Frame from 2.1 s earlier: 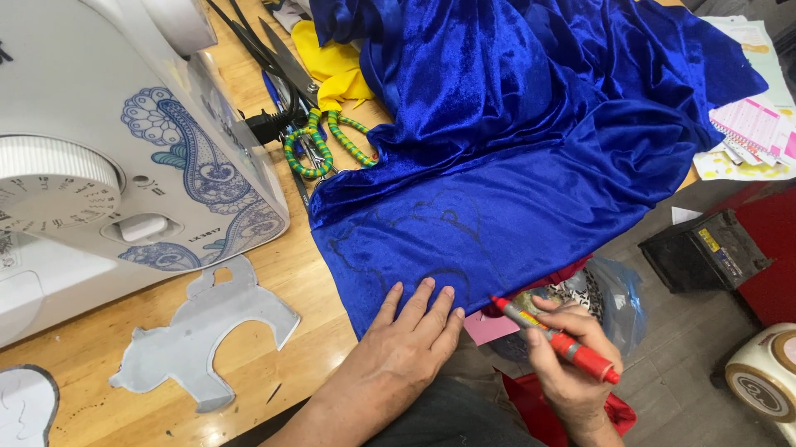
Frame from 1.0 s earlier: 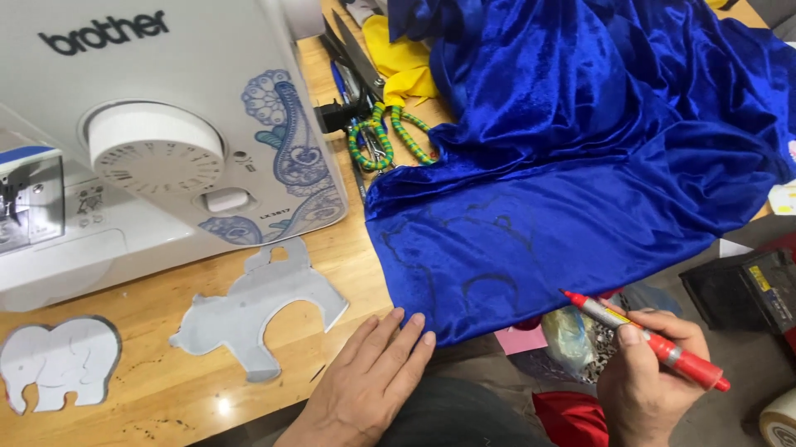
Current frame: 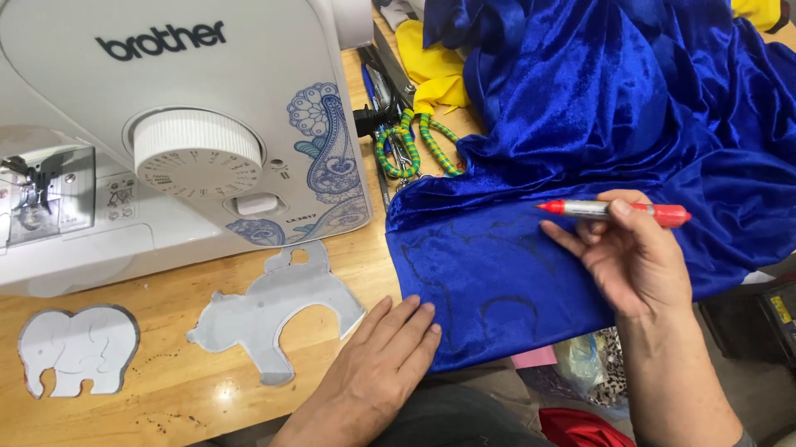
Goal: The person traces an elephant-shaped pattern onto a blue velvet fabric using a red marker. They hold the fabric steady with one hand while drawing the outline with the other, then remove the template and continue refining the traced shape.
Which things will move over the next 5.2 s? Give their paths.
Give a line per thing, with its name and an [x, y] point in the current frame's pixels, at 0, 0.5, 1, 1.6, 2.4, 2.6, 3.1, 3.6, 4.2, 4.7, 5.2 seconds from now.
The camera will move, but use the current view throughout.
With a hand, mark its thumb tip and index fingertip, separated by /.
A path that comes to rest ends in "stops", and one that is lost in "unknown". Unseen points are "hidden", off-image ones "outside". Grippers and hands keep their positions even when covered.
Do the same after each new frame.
red marker pen: [614, 211] [628, 215] [695, 266] [650, 274] [520, 287] [513, 284] [513, 286] [522, 284] [516, 287] [520, 286] [509, 289]
left hand: [413, 349]/[436, 328] [422, 354]/[422, 334] [356, 372]/[388, 349] [384, 356]/[412, 342] [442, 265]/[467, 241] stops
right hand: [613, 208]/[614, 206] [630, 210]/[629, 209] [700, 264]/[691, 260] [645, 270]/[646, 263] [499, 286]/[512, 264] [492, 285]/[505, 264] [494, 284]/[505, 265] [502, 279]/[515, 266] [495, 284]/[507, 266] [500, 280]/[513, 269] [489, 286]/[502, 270]

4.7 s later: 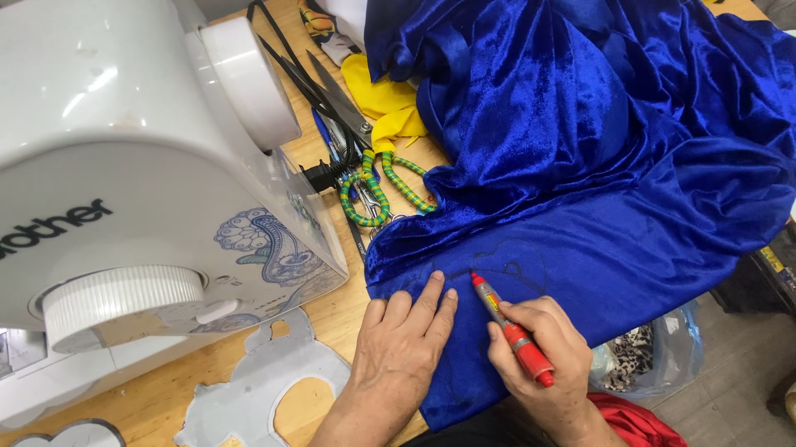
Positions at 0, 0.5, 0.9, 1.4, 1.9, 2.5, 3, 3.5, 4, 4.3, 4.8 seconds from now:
red marker pen: [512, 329] [502, 336] [506, 334] [622, 343] [603, 392] outside [545, 345] [478, 224] [486, 248] [484, 279] [503, 258]
red marker cap: hidden hidden hidden hidden [404, 443] outside [442, 416] [450, 382] [444, 355] hidden hidden
left hand: [429, 322]/[452, 292] [429, 321]/[452, 292] [428, 321]/[452, 294] [400, 408]/[422, 372] outside/[411, 434] outside/[418, 444] [433, 412]/[436, 406] [443, 385]/[443, 371] [433, 352]/[436, 343] [439, 353]/[437, 342] [432, 354]/[436, 344]
right hand: [491, 324]/[502, 311] [480, 334]/[491, 317] [486, 327]/[497, 314] [608, 343]/[614, 328] [599, 400]/[589, 373] outside [545, 349]/[534, 332] [475, 222]/[472, 218] [476, 252]/[471, 243] [470, 286]/[464, 272] [492, 258]/[491, 251]

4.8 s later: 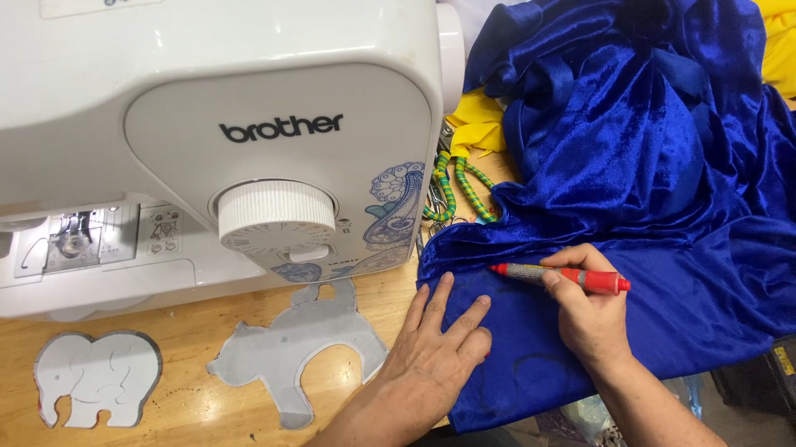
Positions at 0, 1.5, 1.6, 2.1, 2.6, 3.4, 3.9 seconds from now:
red marker pen: [558, 277] [556, 284] [558, 282] [558, 275] [548, 286] [545, 402] [532, 442]
red marker cap: hidden hidden hidden hidden [458, 386] [426, 401] [444, 442]
left hand: [476, 349]/[479, 341] [469, 349]/[481, 341] [469, 350]/[481, 342] [463, 369]/[477, 355] [446, 387]/[450, 373] [437, 411]/[435, 387] outside/[460, 426]
right hand: [549, 275]/[548, 268] [544, 282]/[542, 272] [547, 280]/[545, 271] [549, 273]/[546, 267] [538, 282]/[537, 272] [542, 409]/[528, 391] outside/[506, 430]

